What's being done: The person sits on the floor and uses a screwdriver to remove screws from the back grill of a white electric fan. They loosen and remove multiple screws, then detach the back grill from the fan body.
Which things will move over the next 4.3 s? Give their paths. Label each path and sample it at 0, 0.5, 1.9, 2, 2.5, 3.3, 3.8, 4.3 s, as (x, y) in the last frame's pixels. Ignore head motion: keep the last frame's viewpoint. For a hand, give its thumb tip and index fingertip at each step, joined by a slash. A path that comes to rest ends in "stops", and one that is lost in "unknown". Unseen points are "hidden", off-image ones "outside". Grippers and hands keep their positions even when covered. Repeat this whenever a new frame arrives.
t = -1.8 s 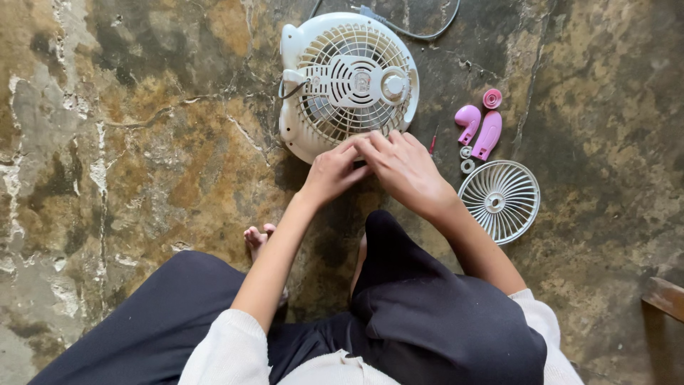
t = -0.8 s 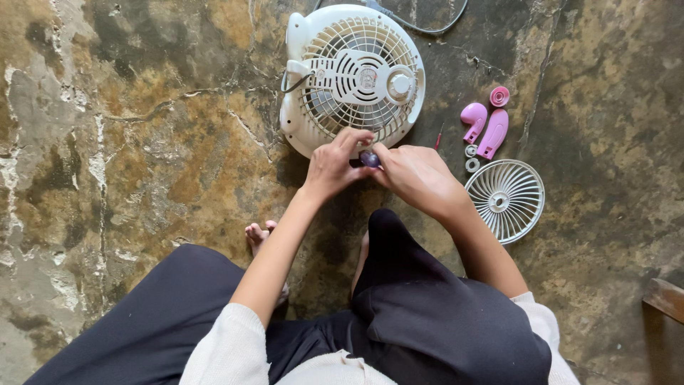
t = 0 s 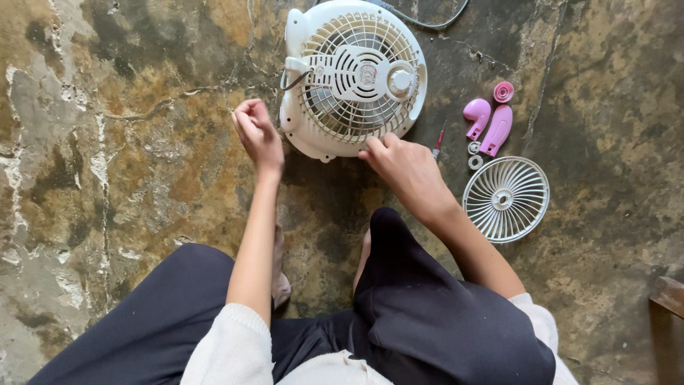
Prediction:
white electric fan: (355, 79) (359, 77) (448, 90) (441, 90) (351, 66) (358, 84) stops
purple and red handled screwdriver: (432, 158) (463, 160) hidden hidden (409, 171) (433, 146) (407, 155) (385, 151)
left hand: (260, 99)/(261, 106) (307, 95)/(304, 89) (414, 170)/(410, 126) (411, 167)/(408, 123) (299, 108)/(294, 79) (307, 113)/(306, 99) (309, 116)/(306, 93) (309, 113)/(300, 83)
right hand: (364, 156)/(381, 151) (459, 186)/(461, 174) (395, 149)/(387, 135) (394, 146)/(384, 136) (398, 187)/(417, 165) (442, 154)/(449, 149) (412, 160)/(424, 161) (388, 154)/(405, 158)

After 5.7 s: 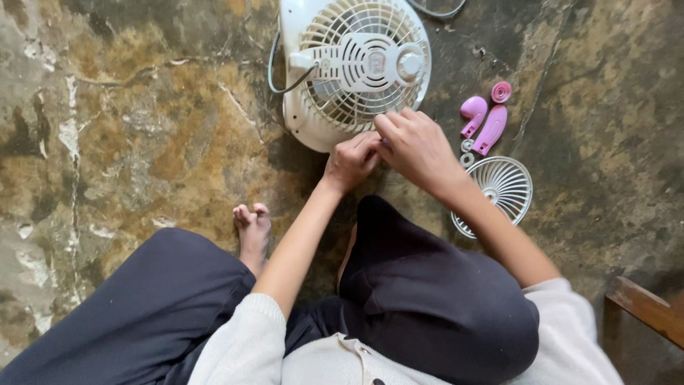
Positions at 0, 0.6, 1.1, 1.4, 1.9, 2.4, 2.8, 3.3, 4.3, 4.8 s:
left hand: (379, 149)/(378, 138) (382, 164)/(390, 135) (381, 152)/(371, 143) (389, 151)/(385, 141) (383, 156)/(377, 141) (386, 167)/(390, 148) (376, 155)/(378, 143) (391, 150)/(380, 138) (387, 162)/(384, 148) (389, 151)/(384, 136)
right hand: (376, 146)/(385, 132) (417, 138)/(407, 159) (392, 150)/(395, 147) (413, 143)/(404, 151) (397, 130)/(399, 142) (406, 153)/(408, 148) (376, 143)/(379, 136) (388, 147)/(390, 148) (407, 143)/(385, 158) (405, 130)/(406, 128)

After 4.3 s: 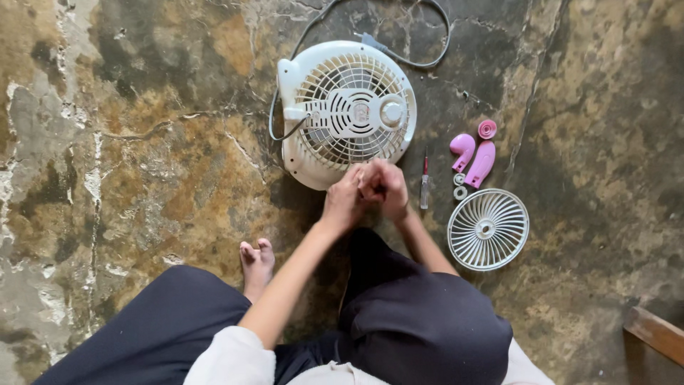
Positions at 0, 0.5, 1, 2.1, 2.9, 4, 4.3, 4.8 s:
left hand: (374, 191)/(369, 178) (375, 181)/(369, 168) (364, 196)/(365, 178) (359, 187)/(358, 182) (370, 176)/(365, 162) (373, 184)/(367, 165) (371, 181)/(373, 159) (366, 177)/(367, 159)
right hand: (387, 171)/(368, 185) (383, 159)/(384, 158) (360, 164)/(368, 175) (351, 171)/(352, 172) (364, 163)/(378, 156) (364, 186)/(363, 161) (377, 184)/(371, 164) (365, 169)/(376, 164)

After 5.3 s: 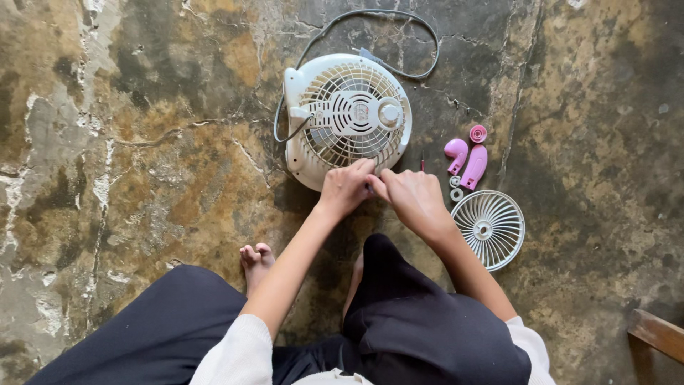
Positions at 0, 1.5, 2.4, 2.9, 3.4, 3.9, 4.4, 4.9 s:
purple and red handled screwdriver: hidden (377, 180) (407, 183) (396, 178) (382, 171) (385, 174) stops
left hand: (376, 186)/(369, 171) (306, 140)/(288, 135) (307, 143)/(299, 135) (308, 142)/(299, 135) (312, 150)/(300, 145) (326, 162)/(307, 161) (386, 188)/(393, 169) (390, 188)/(390, 175)
right hand: (374, 185)/(393, 188) (378, 189)/(386, 175) (408, 195)/(420, 182) (396, 189)/(406, 175) (392, 179)/(398, 181) (396, 183)/(401, 177) (397, 174)/(398, 167) (392, 168)/(399, 165)

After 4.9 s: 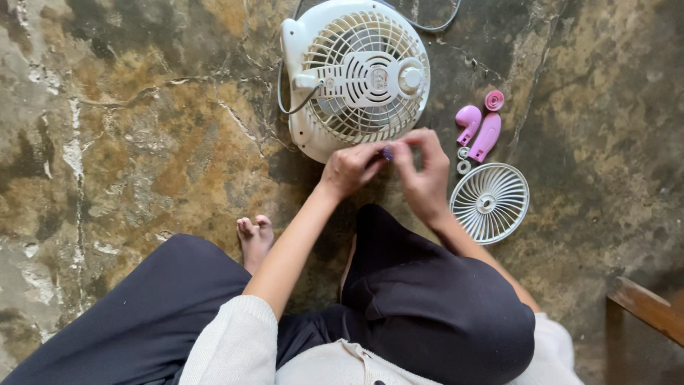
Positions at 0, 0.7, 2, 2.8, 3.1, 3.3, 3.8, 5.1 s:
left hand: (384, 163)/(385, 149) (380, 169)/(390, 143) (375, 163)/(370, 151) (379, 160)/(379, 144) (381, 157)/(374, 145) (384, 160)/(376, 147) (381, 163)/(379, 146) (387, 163)/(383, 141)
right hand: (393, 150)/(401, 146) (402, 152)/(410, 171) (393, 149)/(404, 139) (377, 138)/(381, 141) (405, 156)/(414, 143) (416, 139)/(415, 140) (401, 125)/(394, 130) (420, 135)/(409, 144)

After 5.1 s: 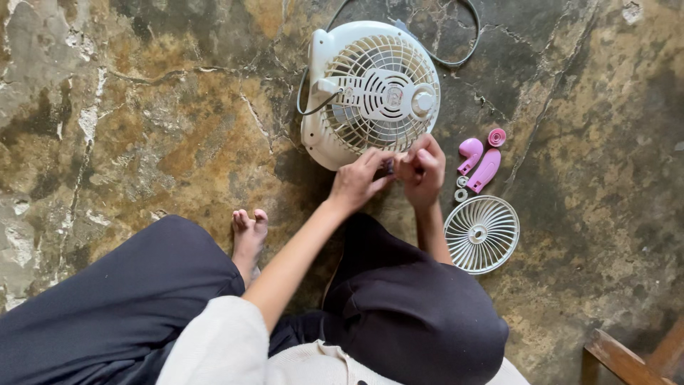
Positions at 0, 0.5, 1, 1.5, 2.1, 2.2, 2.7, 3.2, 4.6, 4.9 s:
right hand: (426, 150)/(415, 159) (411, 143)/(404, 145) (409, 158)/(409, 163) (405, 159)/(409, 155) (378, 162)/(377, 165) (379, 155)/(380, 156) (391, 179)/(388, 165) (389, 168)/(403, 157) (384, 186)/(374, 163) (381, 175)/(399, 160)

